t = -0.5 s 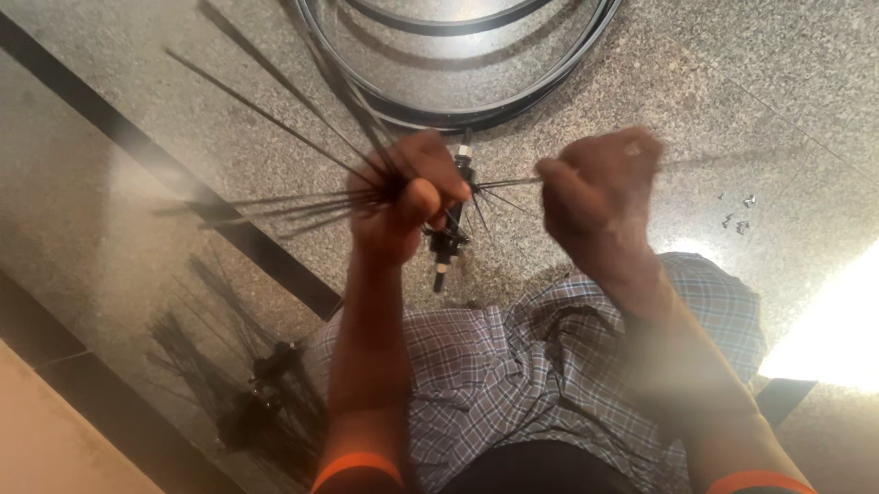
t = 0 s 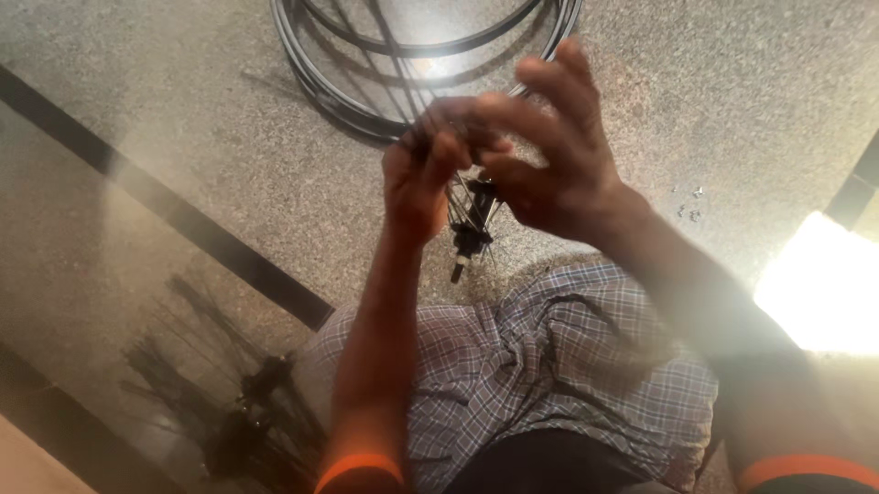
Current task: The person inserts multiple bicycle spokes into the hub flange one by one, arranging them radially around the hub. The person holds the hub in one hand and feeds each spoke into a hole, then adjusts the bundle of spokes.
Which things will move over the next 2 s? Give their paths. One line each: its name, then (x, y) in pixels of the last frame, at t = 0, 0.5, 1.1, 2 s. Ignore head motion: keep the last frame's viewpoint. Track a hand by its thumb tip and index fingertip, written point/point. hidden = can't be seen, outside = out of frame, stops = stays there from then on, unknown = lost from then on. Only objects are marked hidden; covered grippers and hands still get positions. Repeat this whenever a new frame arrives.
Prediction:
black bicycle hub with spokes: (475, 217) (514, 220) (639, 205) (651, 227)
left hand: (448, 135)/(472, 147) (635, 194)/(620, 139) (587, 188)/(589, 182) (583, 189)/(569, 214)
right hand: (458, 149)/(479, 158) (524, 175)/(522, 162) (754, 174)/(754, 177) (694, 198)/(687, 198)

